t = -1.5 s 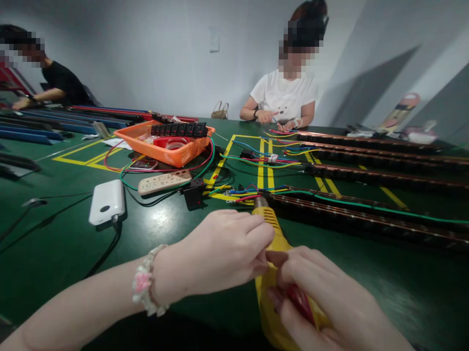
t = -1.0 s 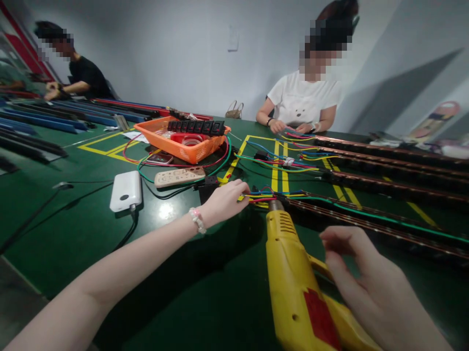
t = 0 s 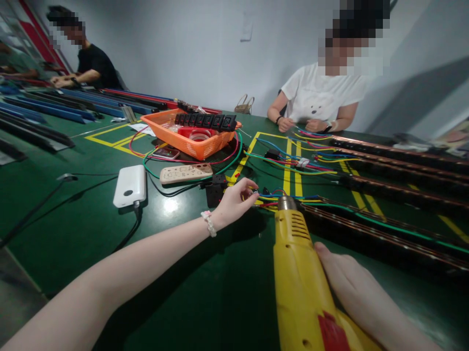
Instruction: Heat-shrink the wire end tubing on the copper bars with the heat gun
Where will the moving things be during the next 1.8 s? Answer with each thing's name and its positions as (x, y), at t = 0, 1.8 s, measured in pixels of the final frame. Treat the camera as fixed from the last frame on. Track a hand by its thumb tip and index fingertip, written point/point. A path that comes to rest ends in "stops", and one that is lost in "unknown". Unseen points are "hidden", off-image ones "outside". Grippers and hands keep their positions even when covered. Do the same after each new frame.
right hand: (314, 242)/(312, 272) (332, 282)/(321, 270)

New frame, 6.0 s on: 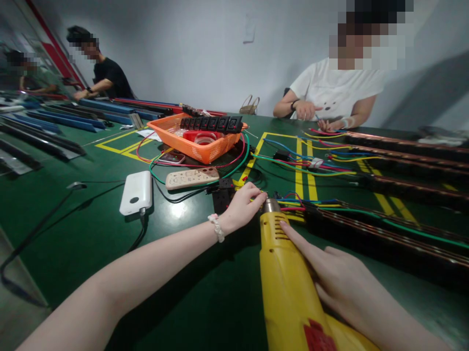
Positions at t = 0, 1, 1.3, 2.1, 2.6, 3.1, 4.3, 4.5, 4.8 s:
yellow heat gun: (291, 294) (310, 300) (315, 302) (285, 297) (301, 300) (326, 301) (286, 294) (292, 296) (313, 300)

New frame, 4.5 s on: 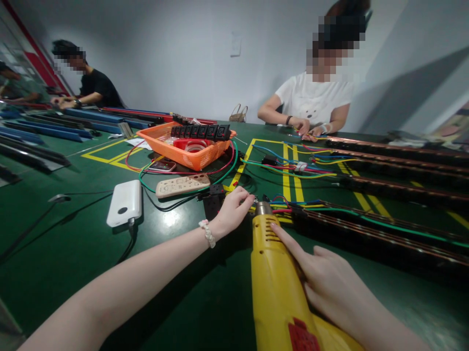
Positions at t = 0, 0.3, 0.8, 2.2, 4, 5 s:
yellow heat gun: (282, 296) (302, 299) (304, 298) (309, 301) (287, 305) (316, 310)
right hand: (308, 264)/(275, 224) (327, 269)/(296, 226) (329, 272)/(302, 223) (339, 274)/(308, 228) (312, 269)/(284, 224) (341, 284)/(318, 267)

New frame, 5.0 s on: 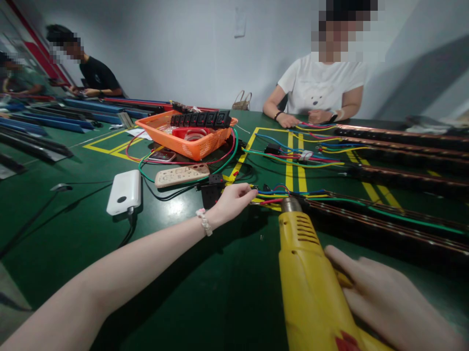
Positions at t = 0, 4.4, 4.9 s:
yellow heat gun: (314, 298) (287, 294) (279, 288)
right hand: (342, 274)/(319, 257) (314, 270)/(297, 273) (306, 263)/(292, 267)

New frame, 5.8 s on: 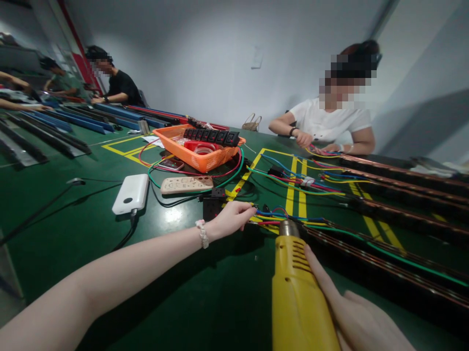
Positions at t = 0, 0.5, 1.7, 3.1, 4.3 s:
yellow heat gun: (302, 317) (261, 308) hidden (273, 319) hidden
right hand: (336, 302)/(312, 251) (296, 285)/(269, 236) unknown

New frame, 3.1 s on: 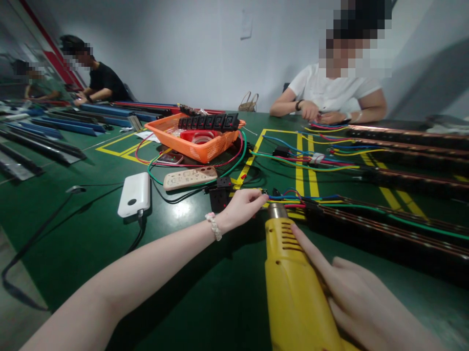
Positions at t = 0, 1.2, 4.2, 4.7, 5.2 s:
yellow heat gun: (298, 304) hidden hidden hidden (327, 291)

